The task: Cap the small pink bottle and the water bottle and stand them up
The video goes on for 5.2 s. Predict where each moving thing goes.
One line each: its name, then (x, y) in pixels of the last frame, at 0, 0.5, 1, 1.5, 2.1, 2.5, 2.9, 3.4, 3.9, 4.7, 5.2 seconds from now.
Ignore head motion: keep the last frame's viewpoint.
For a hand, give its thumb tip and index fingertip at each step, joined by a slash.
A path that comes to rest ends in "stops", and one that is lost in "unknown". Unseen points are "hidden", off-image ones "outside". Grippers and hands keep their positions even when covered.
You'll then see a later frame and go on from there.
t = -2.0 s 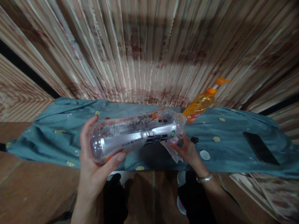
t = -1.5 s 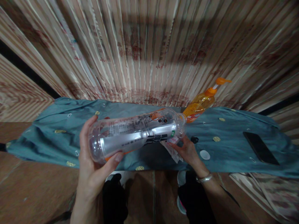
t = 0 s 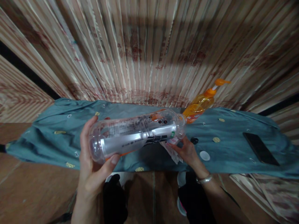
left hand: (120, 156)/(93, 119) (119, 154)/(93, 118) (117, 153)/(99, 121) (116, 154)/(98, 121) (116, 153)/(97, 121) (117, 152)/(97, 121) (117, 153)/(99, 122) stops

